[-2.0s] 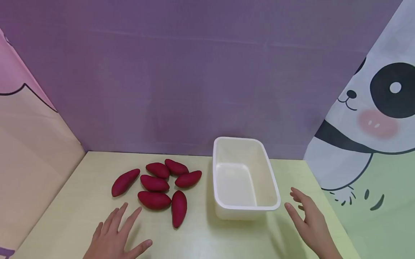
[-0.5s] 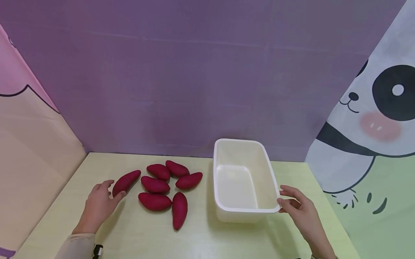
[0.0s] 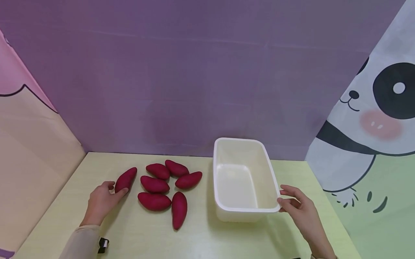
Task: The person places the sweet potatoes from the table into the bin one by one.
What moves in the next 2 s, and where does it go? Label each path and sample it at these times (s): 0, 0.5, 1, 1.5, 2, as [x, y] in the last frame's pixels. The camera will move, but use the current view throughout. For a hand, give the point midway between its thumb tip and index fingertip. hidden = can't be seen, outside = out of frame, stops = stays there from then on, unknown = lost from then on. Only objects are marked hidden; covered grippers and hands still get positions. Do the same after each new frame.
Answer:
dark red sweet potato: [126, 181] [127, 179] [133, 173] [152, 157] [190, 141]
left hand: [117, 184] [118, 183] [124, 177] [141, 161] [178, 145]

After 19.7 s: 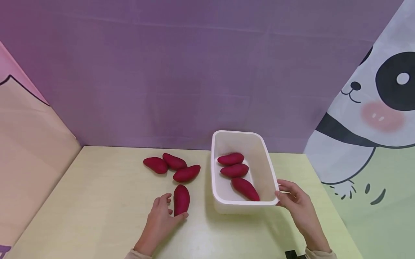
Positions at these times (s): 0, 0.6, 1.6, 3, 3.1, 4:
dark red sweet potato: [182, 201] [180, 198] [181, 173] [247, 141] [249, 142] [249, 162]
left hand: [174, 201] [171, 201] [172, 178] [237, 146] stops

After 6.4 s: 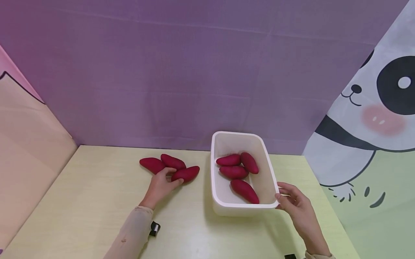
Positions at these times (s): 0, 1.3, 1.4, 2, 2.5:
dark red sweet potato: [186, 174] [187, 166] [187, 163] [200, 142] [230, 128]
left hand: [174, 173] [177, 165] [177, 162] [190, 141] [220, 127]

